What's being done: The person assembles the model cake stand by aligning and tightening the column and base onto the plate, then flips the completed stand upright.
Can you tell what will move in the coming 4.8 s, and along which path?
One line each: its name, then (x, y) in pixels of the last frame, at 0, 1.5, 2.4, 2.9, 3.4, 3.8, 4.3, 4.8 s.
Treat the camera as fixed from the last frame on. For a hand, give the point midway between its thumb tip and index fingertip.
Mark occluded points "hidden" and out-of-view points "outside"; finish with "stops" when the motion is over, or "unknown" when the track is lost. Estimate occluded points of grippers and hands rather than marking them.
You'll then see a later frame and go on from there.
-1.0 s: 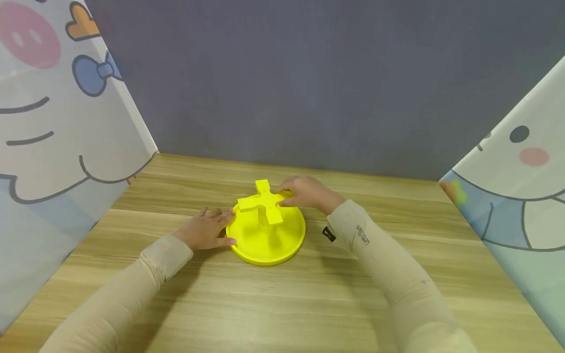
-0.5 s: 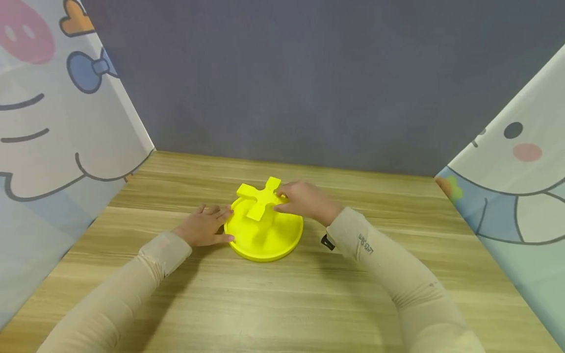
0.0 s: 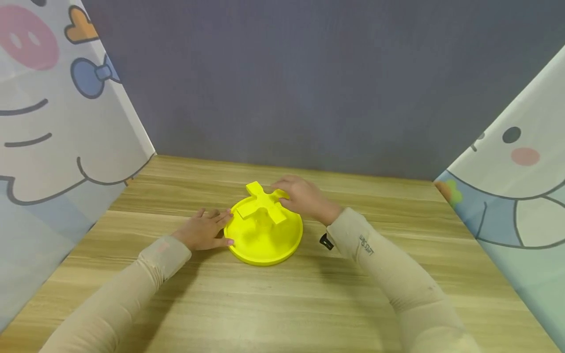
right hand: (271, 198) (272, 196) (269, 199) (268, 199) (269, 200) (270, 200) (279, 189) (303, 178)

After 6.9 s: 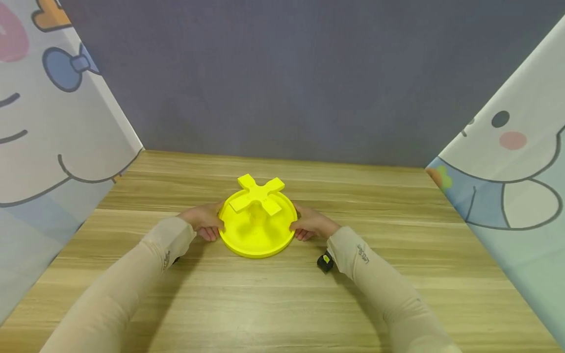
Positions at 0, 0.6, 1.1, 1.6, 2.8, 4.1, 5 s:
yellow cross-shaped base with column: (259, 193) (260, 189) (257, 179) (255, 176) (263, 162) hidden hidden
round yellow plate: (257, 226) (257, 226) (257, 220) (255, 220) (259, 201) (266, 203) (269, 201)
left hand: (220, 219) (220, 217) (219, 216) (213, 216) (210, 198) (224, 184) (226, 183)
right hand: (288, 218) (289, 221) (291, 216) (292, 224) (296, 209) (304, 188) (304, 181)

